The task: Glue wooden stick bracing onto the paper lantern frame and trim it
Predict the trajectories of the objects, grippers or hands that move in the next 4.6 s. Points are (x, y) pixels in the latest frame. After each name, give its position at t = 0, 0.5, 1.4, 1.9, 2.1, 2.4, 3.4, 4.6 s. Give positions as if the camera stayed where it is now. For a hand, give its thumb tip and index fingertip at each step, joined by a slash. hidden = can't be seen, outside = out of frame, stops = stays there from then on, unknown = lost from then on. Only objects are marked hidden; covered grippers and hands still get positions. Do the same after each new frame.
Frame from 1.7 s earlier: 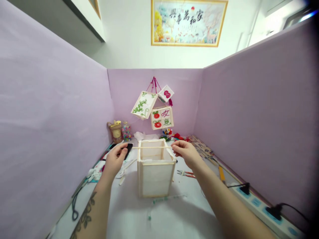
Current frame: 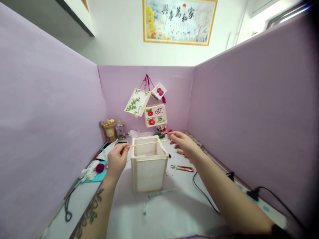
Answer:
beige hot glue gun: (180, 152) (181, 147) (183, 139) (175, 142) (175, 143) (175, 143) (183, 141) (192, 139)

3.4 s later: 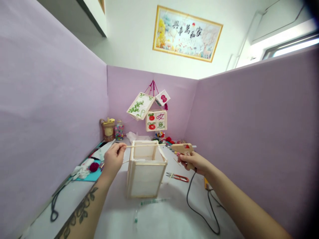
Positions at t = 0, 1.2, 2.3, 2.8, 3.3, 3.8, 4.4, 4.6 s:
thin wooden stick: (146, 145) (150, 146) (144, 148) (139, 148) (139, 148) (140, 147) (146, 148) (148, 147)
beige hot glue gun: (183, 149) (191, 149) (157, 135) (144, 141) (144, 141) (159, 137) (179, 132) (189, 144)
right hand: (178, 158)/(180, 159) (187, 155)/(187, 159) (152, 142)/(157, 147) (142, 148)/(147, 152) (142, 149)/(147, 153) unknown

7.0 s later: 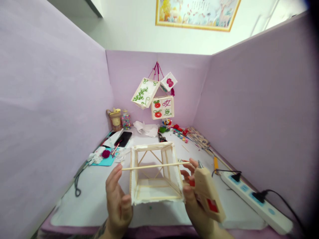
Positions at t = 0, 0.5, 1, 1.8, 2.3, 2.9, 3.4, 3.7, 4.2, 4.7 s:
paper lantern with wooden frame: (156, 174) (155, 174) (155, 173) (155, 171) (154, 155) stops
thin wooden stick: (156, 166) (156, 166) (155, 166) (156, 163) (153, 134) stops
beige hot glue gun: (208, 193) (209, 192) (208, 192) (207, 188) (185, 134) (184, 139) (183, 139) stops
left hand: (126, 195)/(121, 171) (126, 194)/(122, 172) (126, 194)/(124, 171) (127, 188)/(121, 169) (132, 140)/(124, 131) (135, 153)/(138, 145) unknown
right hand: (184, 184)/(190, 165) (185, 183)/(191, 165) (184, 182)/(189, 166) (184, 178)/(187, 165) (176, 135)/(174, 138) (176, 144)/(176, 141) stops

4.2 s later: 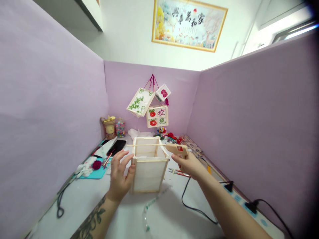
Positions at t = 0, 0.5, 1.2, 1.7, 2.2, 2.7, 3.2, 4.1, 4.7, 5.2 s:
thin wooden stick: (147, 145) (147, 145) (148, 145) (148, 145) (148, 145) (146, 145) (141, 145) stops
beige hot glue gun: (178, 151) (177, 151) (179, 147) (179, 147) (179, 148) (189, 142) (145, 138) (144, 141) stops
left hand: (131, 164)/(133, 156) (131, 164)/(133, 156) (127, 157)/(120, 143) (129, 157)/(121, 142) (129, 157)/(122, 143) (125, 156)/(121, 144) (128, 158)/(126, 144) stops
right hand: (170, 156)/(169, 152) (171, 157)/(170, 153) (169, 150)/(168, 152) (169, 151)/(169, 152) (169, 151)/(169, 152) (175, 147)/(175, 145) (144, 149)/(146, 146) (144, 152)/(146, 150) (145, 152)/(145, 150) (147, 152)/(144, 148)

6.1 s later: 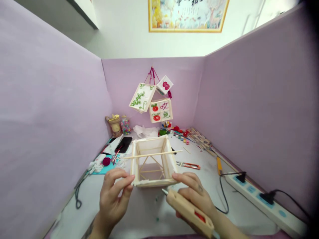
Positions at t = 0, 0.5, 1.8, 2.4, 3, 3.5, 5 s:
paper lantern with wooden frame: (153, 163) (156, 181) (156, 182) (156, 182) (153, 161) stops
thin wooden stick: (153, 154) (155, 172) (156, 176) (156, 175) (151, 140) stops
thin wooden stick: hidden hidden hidden hidden hidden (127, 159) (155, 153)
beige hot glue gun: (190, 212) (213, 226) (210, 222) (208, 219) (285, 163) (189, 154) (187, 158)
left hand: (129, 182)/(134, 178) (126, 210)/(131, 208) (129, 213)/(134, 212) (128, 211)/(134, 210) (138, 166)/(134, 149) (115, 157)/(115, 154) (160, 153)/(155, 158)
right hand: (178, 208)/(177, 199) (194, 216)/(194, 215) (185, 209)/(188, 208) (186, 206)/(188, 206) (258, 156)/(261, 151) (190, 160)/(191, 157) (167, 203)/(158, 194)

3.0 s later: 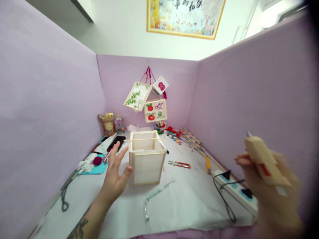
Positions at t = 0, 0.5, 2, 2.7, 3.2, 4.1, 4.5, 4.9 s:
thin wooden stick: hidden (120, 158) (149, 151) (150, 143) (149, 147) stops
beige hot glue gun: (264, 161) (181, 154) (180, 157) stops
left hand: (131, 165)/(128, 148) (108, 156)/(108, 153) (153, 151)/(149, 157) (123, 149)/(126, 147) (127, 155)/(129, 151) (139, 160)/(142, 151) (139, 160)/(144, 154) (141, 160)/(147, 154)
right hand: (243, 155)/(245, 151) (182, 160)/(183, 157) (158, 200)/(151, 191) (157, 160)/(153, 159) (153, 165)/(150, 163) (148, 166)/(146, 163) (146, 170)/(146, 168) (148, 170)/(146, 166)

